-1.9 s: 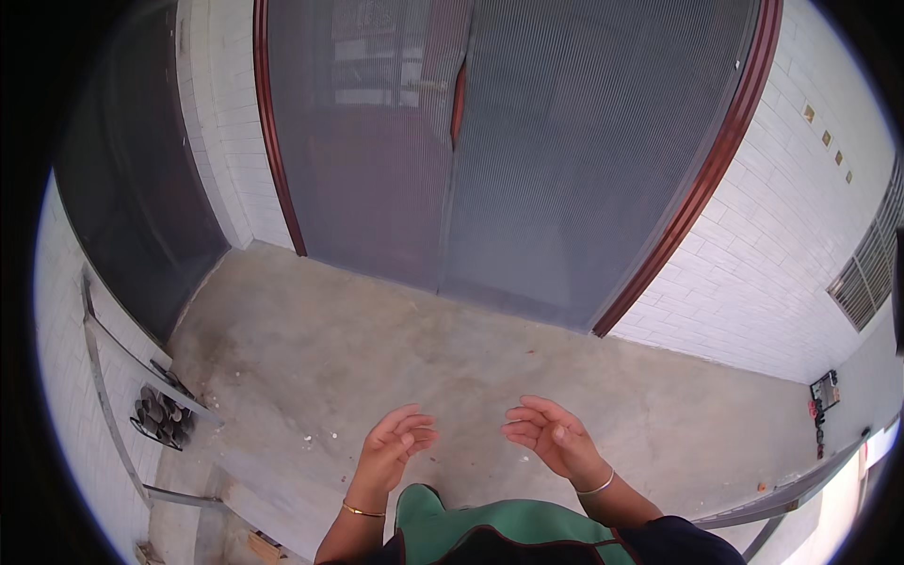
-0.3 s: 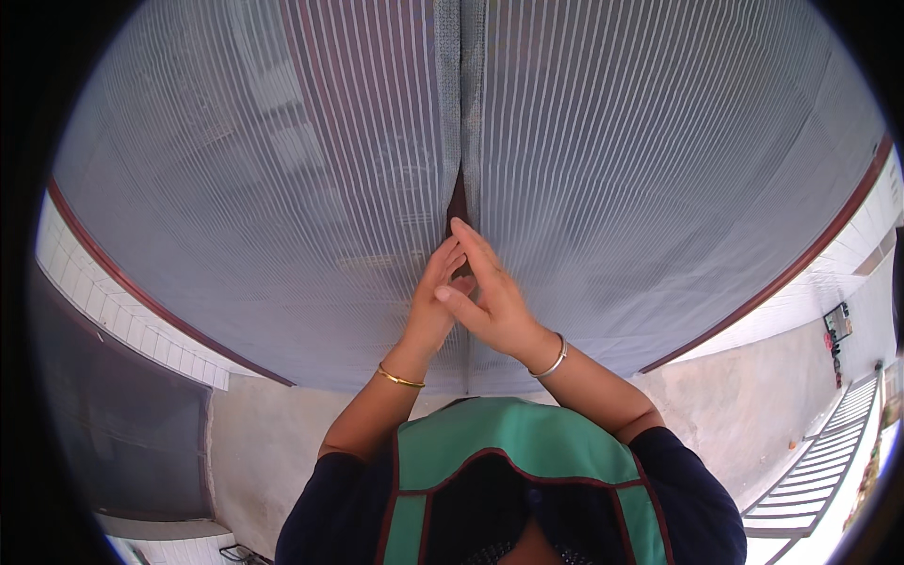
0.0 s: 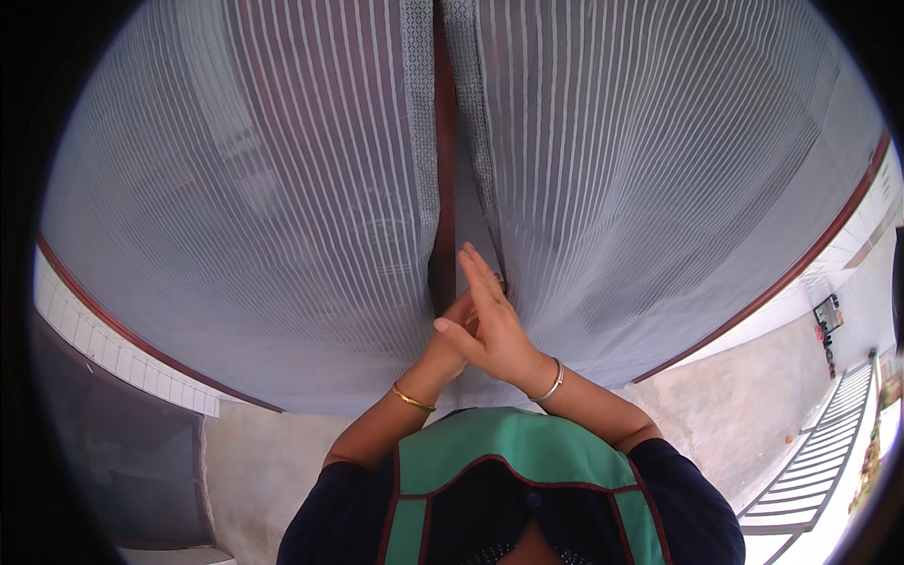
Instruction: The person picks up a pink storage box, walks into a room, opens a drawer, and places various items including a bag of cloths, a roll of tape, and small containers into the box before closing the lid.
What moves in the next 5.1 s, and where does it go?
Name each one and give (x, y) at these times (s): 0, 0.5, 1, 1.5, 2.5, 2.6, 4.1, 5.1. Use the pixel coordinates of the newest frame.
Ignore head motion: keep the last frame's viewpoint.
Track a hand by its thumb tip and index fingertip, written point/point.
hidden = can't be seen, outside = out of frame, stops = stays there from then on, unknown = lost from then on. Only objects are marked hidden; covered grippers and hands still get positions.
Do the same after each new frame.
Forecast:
grey striped mesh door curtain: (593, 184) (754, 189) (723, 249) hidden hidden hidden hidden hidden
left hand: (498, 306)/(496, 273) (630, 246)/(629, 222) (603, 172)/(605, 166) (498, 88)/(505, 91) (441, 41)/(444, 44) (442, 40)/(445, 43) unknown
right hand: (445, 324)/(467, 254) (710, 227)/(740, 207) (682, 169)/(679, 160) (566, 91)/(560, 93) (472, 38)/(468, 42) (471, 38)/(468, 42) unknown

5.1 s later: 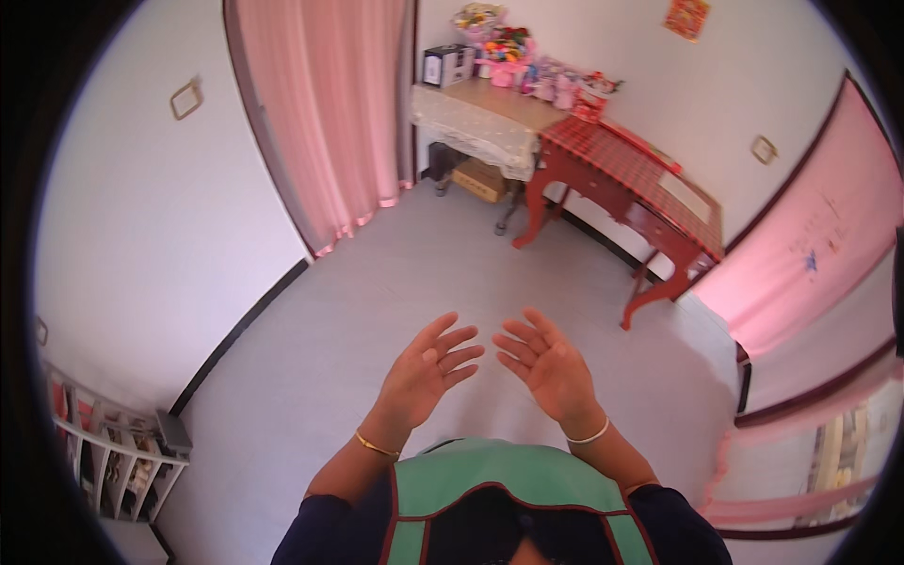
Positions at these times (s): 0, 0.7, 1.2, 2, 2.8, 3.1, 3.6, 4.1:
plain pink door curtain: (328, 106) (328, 106) (328, 106) (249, 74) (338, 15) stops
left hand: (432, 348)/(454, 315) (314, 137)/(322, 136) (307, 87)/(314, 90) (274, 66)/(273, 65) (269, 52)/(269, 52) (284, 45)/(285, 47) (293, 36)/(296, 38) (286, 38)/(287, 40)
right hand: (560, 342)/(528, 312) (372, 111)/(357, 115) (340, 71)/(332, 77) (330, 46)/(327, 45) (315, 39)/(312, 40) (314, 33)/(311, 34) (316, 29)/(315, 31) (302, 31)/(300, 34)

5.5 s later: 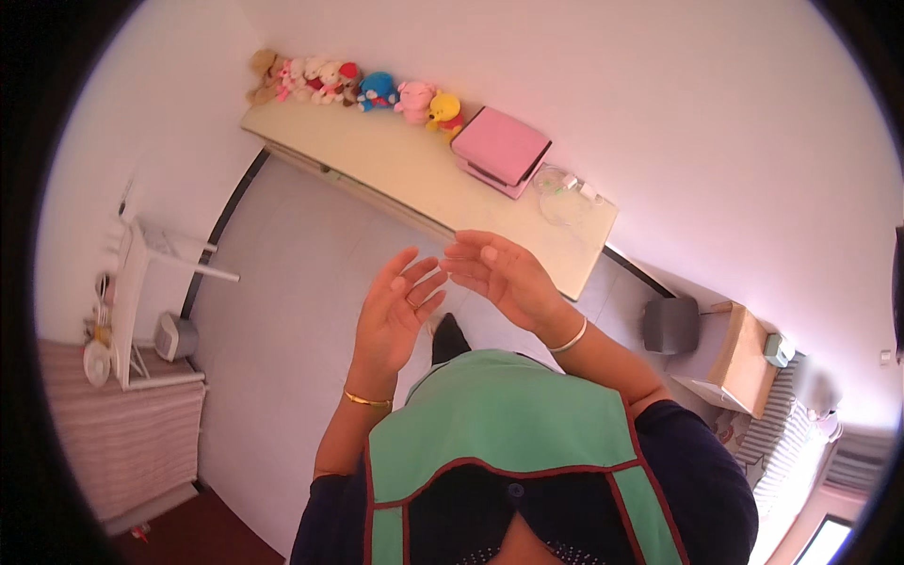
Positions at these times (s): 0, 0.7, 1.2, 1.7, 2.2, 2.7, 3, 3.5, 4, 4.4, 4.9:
pink fabric storage box: (500, 150) (500, 150) (505, 159) (430, 160) (219, 315) (172, 451) (178, 499) outside outside outside outside
left hand: (390, 276)/(409, 249) (455, 149)/(447, 146) (466, 152)/(459, 151) (385, 186)/(383, 182) (229, 375)/(232, 380) (201, 489)/(211, 494) (210, 529)/(222, 533) outside outside outside outside
right hand: (486, 252)/(459, 240) (528, 177)/(532, 183) (527, 197)/(527, 197) (494, 179)/(488, 182) (263, 245)/(261, 245) (185, 384)/(180, 373) (170, 438)/(177, 439) (186, 539)/(195, 543) outside unknown

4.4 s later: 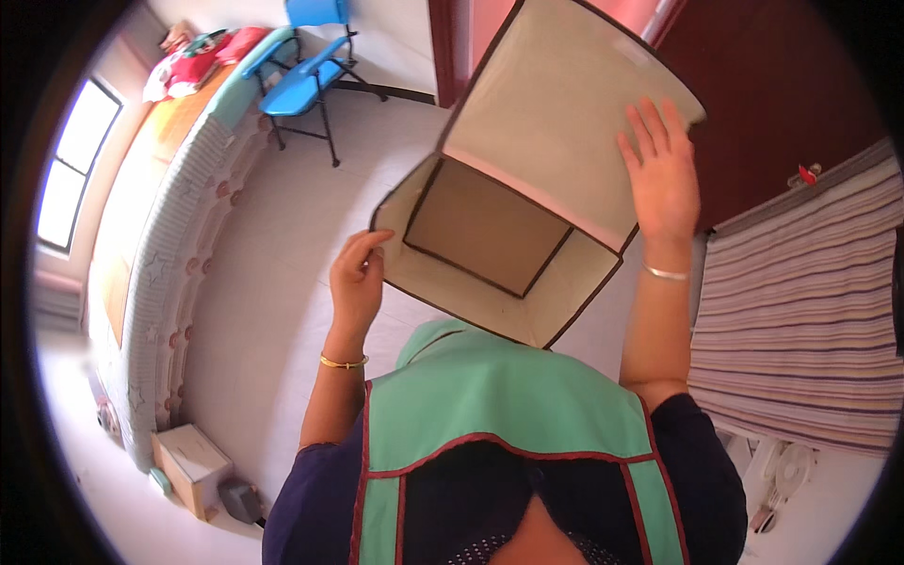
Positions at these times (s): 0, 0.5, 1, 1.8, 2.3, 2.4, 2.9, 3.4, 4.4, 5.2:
plain pink door curtain: (621, 14) (621, 14) (621, 14) outside outside outside outside hidden hidden hidden
pink fabric storage box: (501, 233) (500, 72) (531, 17) outside outside outside outside outside outside outside
left hand: (375, 254)/(387, 235) (431, 81)/(437, 72) (506, 7)/outside outside outside outside outside outside outside outside
right hand: (691, 144)/(661, 105) (560, 73)/(559, 67) (560, 23)/(557, 21) outside outside outside outside outside outside outside

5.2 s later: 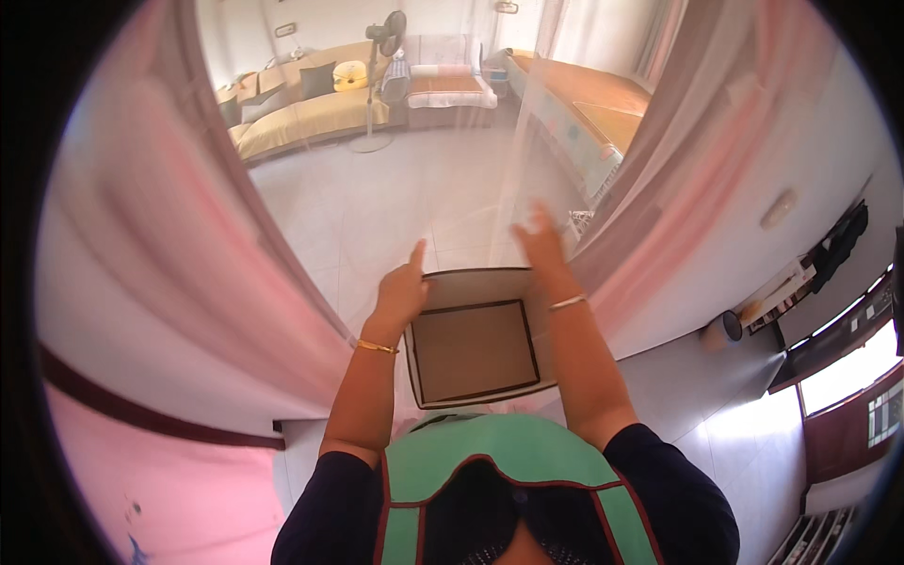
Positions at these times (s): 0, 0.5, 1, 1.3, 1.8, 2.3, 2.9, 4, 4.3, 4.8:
pink fabric storage box: (476, 339) (438, 177) (412, 128) (386, 102) (345, 109) (319, 117) (291, 117) (316, 125) (348, 124) (370, 129)
sheer door curtain with pink sides: (452, 155) (310, 142) (341, 200) (348, 267) (371, 384) stops
left hand: (426, 282)/(420, 246) (395, 149)/(389, 129) (376, 121)/(372, 115) (355, 101)/(354, 101) (322, 102)/(321, 103) (291, 121)/(287, 123) (262, 128)/(259, 127) (341, 126)/(332, 129) (382, 120)/(381, 125) (404, 125)/(408, 130)
right hand: (517, 224)/(533, 203) (471, 126)/(476, 116) (408, 115)/(403, 105) (379, 92)/(375, 85) (336, 101)/(334, 103) (306, 111)/(306, 113) (285, 106)/(282, 107) (283, 122)/(280, 127) (307, 123)/(303, 131) (332, 130)/(332, 136)

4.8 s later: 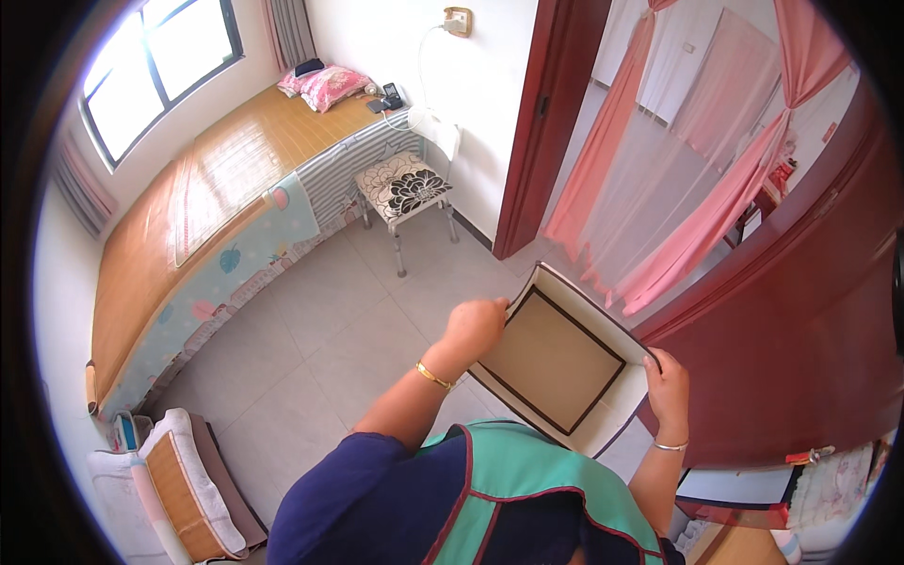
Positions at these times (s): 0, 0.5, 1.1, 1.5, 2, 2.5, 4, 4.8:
pink fabric storage box: (562, 357) (575, 320) (617, 225) (662, 194) (675, 152) (696, 139) (765, 170) (764, 172)
sheer door curtain with pink sides: (671, 162) (671, 162) (671, 162) (683, 133) (625, 78) (662, 97) (721, 144) (721, 144)
red wooden drawer: hidden hidden hidden hidden (742, 160) (742, 160) hidden (732, 177)
left hand: (504, 317)/(500, 312) (541, 270)/(535, 265) (605, 165)/(601, 165) (655, 144)/(652, 145) (671, 113)/(668, 115) (691, 109)/(689, 110) (765, 151)/(767, 152) (739, 165)/(738, 165)
right hand: (649, 358)/(649, 352) (658, 298)/(656, 291) (667, 202)/(669, 196) (713, 178)/(720, 184) (717, 158)/(723, 161) (724, 144)/(726, 144) (770, 156)/(774, 158) (738, 166)/(737, 169)

